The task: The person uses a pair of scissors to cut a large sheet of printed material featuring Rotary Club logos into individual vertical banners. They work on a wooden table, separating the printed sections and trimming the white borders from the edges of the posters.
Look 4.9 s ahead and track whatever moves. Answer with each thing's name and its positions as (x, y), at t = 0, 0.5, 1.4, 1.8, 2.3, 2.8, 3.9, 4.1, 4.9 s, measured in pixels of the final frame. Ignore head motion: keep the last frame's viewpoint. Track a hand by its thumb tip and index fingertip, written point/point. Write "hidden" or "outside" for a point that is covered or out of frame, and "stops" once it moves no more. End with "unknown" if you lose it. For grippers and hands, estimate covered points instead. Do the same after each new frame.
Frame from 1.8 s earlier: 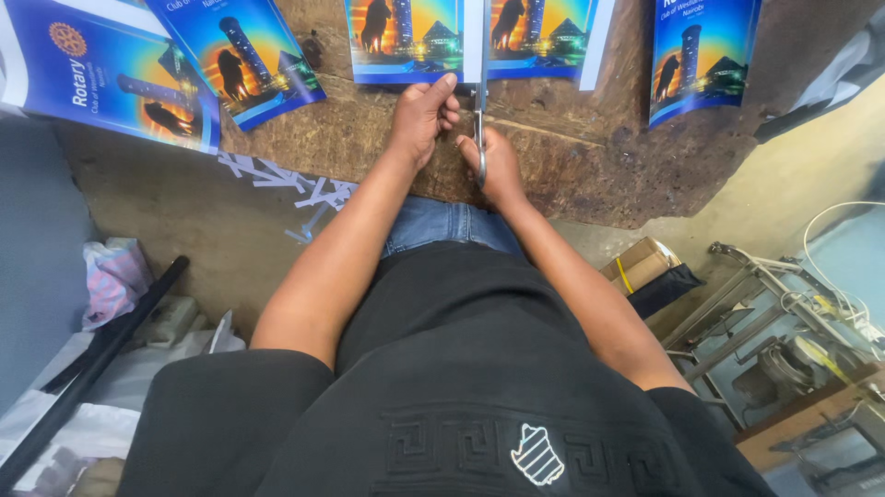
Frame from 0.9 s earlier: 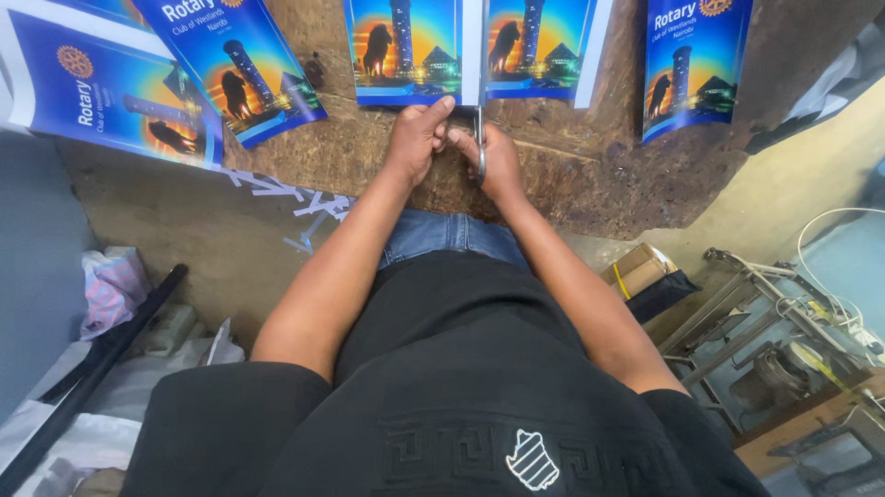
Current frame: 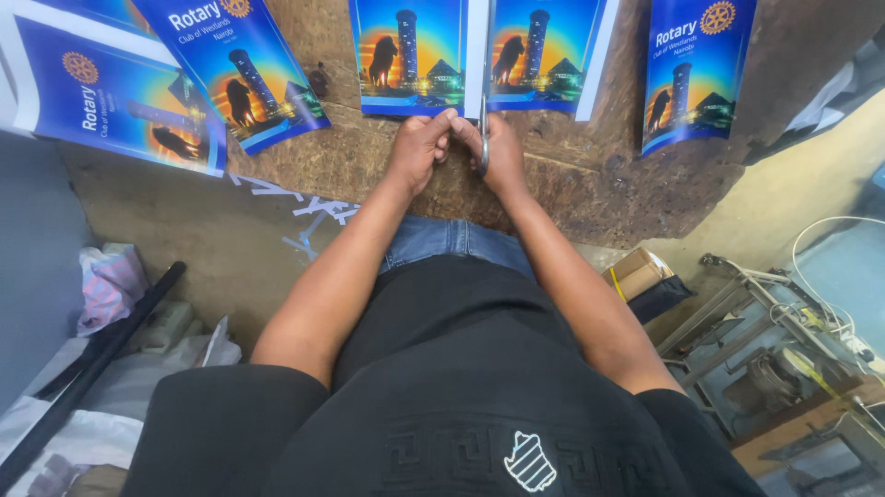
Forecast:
metal scissors: (485, 99) (489, 87) (488, 73) (489, 73) (506, 73) (495, 186) (472, 158) stops
blue Rotary banner: (411, 52) (413, 50) (415, 33) (415, 32) (406, 26) (402, 40) (409, 63) (415, 63) (417, 59)
blue Rotary banner: (542, 51) (547, 46) (551, 31) (552, 31) (558, 44) (546, 97) stops
narrow white border strip: hidden hidden hidden hidden hidden (466, 43) (478, 65) (484, 65) (485, 62)
left hand: (453, 110)/(452, 126) (455, 114)/(446, 131) (457, 113)/(447, 131) (457, 114)/(447, 131) (452, 103)/(445, 124) (443, 90)/(445, 110) (458, 92)/(459, 104) stops
right hand: (451, 116)/(472, 141) (456, 96)/(475, 124) (454, 83)/(475, 108) (455, 81)/(475, 107) (477, 99)/(486, 122) (481, 235)/(492, 239) (450, 196)/(462, 202) stops

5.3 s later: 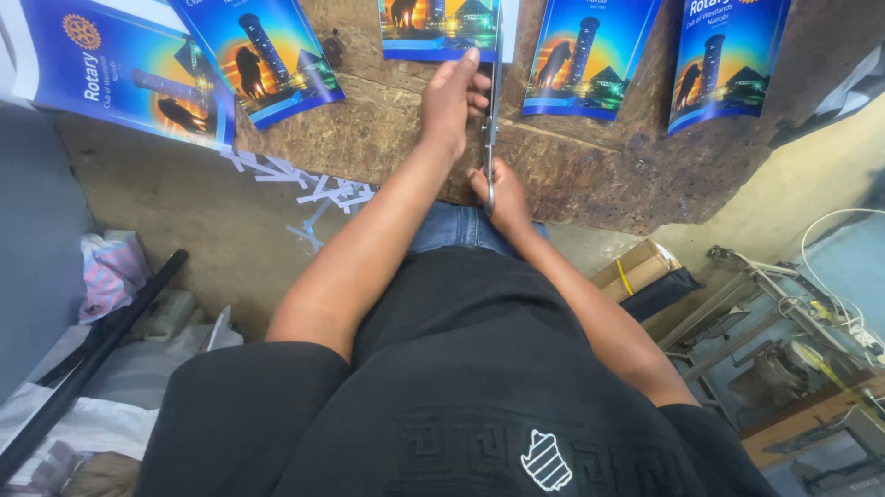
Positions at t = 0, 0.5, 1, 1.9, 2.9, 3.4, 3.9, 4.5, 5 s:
metal scissors: (492, 134) (492, 134) (492, 135) (490, 133) (494, 114) (496, 101) stops
blue Rotary banner: (438, 26) (440, 29) (441, 30) (441, 31) (444, 29) (444, 26) (446, 21) (446, 16) (448, 10)
narrow white border strip: (510, 30) (511, 33) (512, 34) (512, 35) (515, 32) (517, 31) (516, 24) (517, 17) (519, 12)
left hand: (475, 53)/(482, 71) (476, 55)/(481, 69) (478, 54)/(481, 70) (478, 53)/(481, 71) (479, 58)/(473, 75) (479, 62)/(470, 79) (478, 64)/(468, 81) (476, 66)/(465, 87) (450, 44)/(450, 81)
right hand: (472, 172)/(481, 181) (471, 173)/(479, 180) (473, 172)/(481, 180) (470, 169)/(482, 183) (474, 150)/(482, 163) (472, 130)/(479, 137) (470, 120)/(480, 134) (475, 111)/(483, 125) (475, 105)/(482, 117)

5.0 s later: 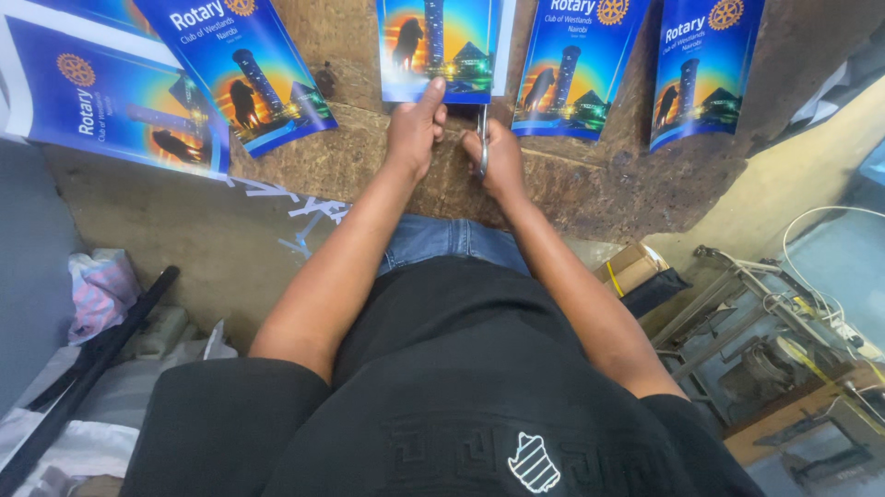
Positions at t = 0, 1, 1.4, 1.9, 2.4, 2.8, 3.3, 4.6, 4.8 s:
metal scissors: (484, 124) (491, 92) (489, 89) (494, 79) (492, 75) (489, 87) (554, 138) (743, 151) (736, 147)
blue Rotary banner: (437, 47) (436, 47) (433, 50) (434, 50) (433, 42) (436, 42) (440, 31) (582, 38) (576, 34)
narrow white border strip: (505, 48) (506, 39) (504, 39) (507, 32) (508, 18) (507, 15) hidden outside outside
left hand: (440, 79)/(441, 113) (437, 84)/(437, 123) (434, 85)/(439, 123) (433, 87)/(437, 125) (435, 89)/(437, 124) (434, 91)/(436, 127) (439, 91)/(446, 132) (539, 76)/(516, 66) (542, 79)/(531, 80)
right hand: (466, 133)/(473, 143) (471, 116)/(478, 120) (468, 119)/(477, 120) (471, 94)/(481, 113) (482, 91)/(488, 100) (487, 84)/(482, 97) (529, 180)/(547, 189) (697, 179)/(696, 199) (690, 177)/(690, 191)

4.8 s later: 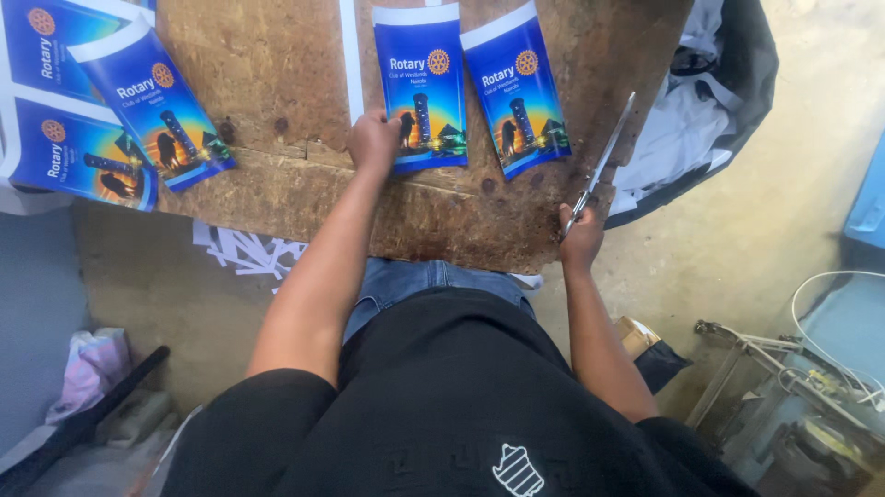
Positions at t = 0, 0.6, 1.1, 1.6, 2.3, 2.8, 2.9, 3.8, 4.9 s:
metal scissors: (596, 174) (596, 173) (594, 172) (594, 176) (580, 168) (407, 123) (392, 117) (375, 122) (383, 118)
blue Rotary banner: (420, 88) (514, 84) (512, 103) (496, 110) (125, 106) (164, 81) (140, 82) hidden hidden
blue Rotary banner: (516, 91) (516, 91) (516, 91) (544, 116) hidden hidden hidden hidden hidden
long printed sheet of Rotary banners: (58, 110) (58, 110) (58, 110) (58, 110) (58, 110) (58, 110) (58, 110) (58, 110) (190, 77)
left hand: (400, 122)/(396, 125) (495, 127)/(492, 128) (499, 130)/(483, 133) (484, 133)/(476, 129) (130, 136)/(117, 126) (148, 108)/(142, 99) (130, 109)/(136, 104) unknown
right hand: (564, 203)/(572, 218) (566, 204)/(571, 218) (564, 207)/(567, 219) (566, 208)/(569, 219) (546, 188)/(548, 200) (391, 160)/(411, 171) (379, 159)/(401, 167) (360, 164)/(384, 174) (368, 160)/(391, 169)

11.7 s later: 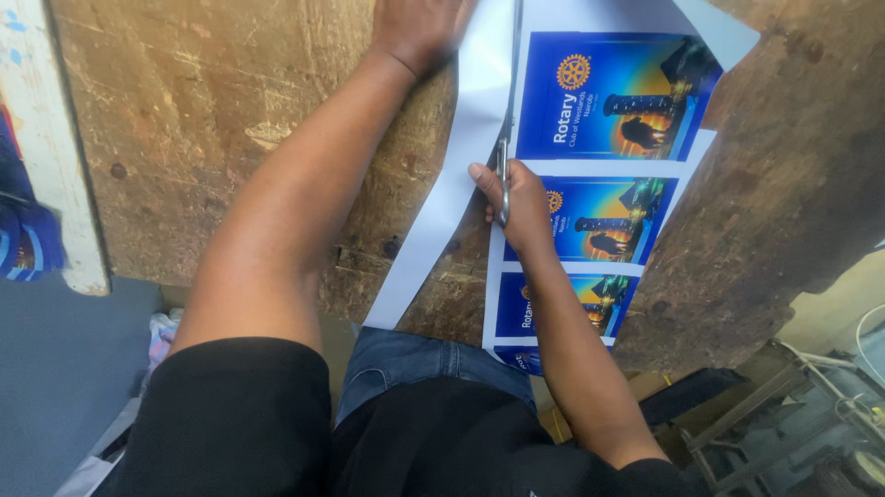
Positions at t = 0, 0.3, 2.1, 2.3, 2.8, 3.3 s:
metal scissors: (507, 138) (509, 122) (594, 264) (582, 251) (594, 216) (594, 265)
long printed sheet of Rotary banners: (597, 193) (597, 193) (597, 193) (597, 193) (593, 191) (427, 150)
wide white border strip: hidden hidden (464, 172) (423, 231) hidden hidden
right hand: (472, 168)/(488, 184) (471, 156)/(497, 179) (592, 289)/(613, 270) (577, 290)/(605, 266) (561, 263)/(573, 263) (586, 297)/(597, 298)

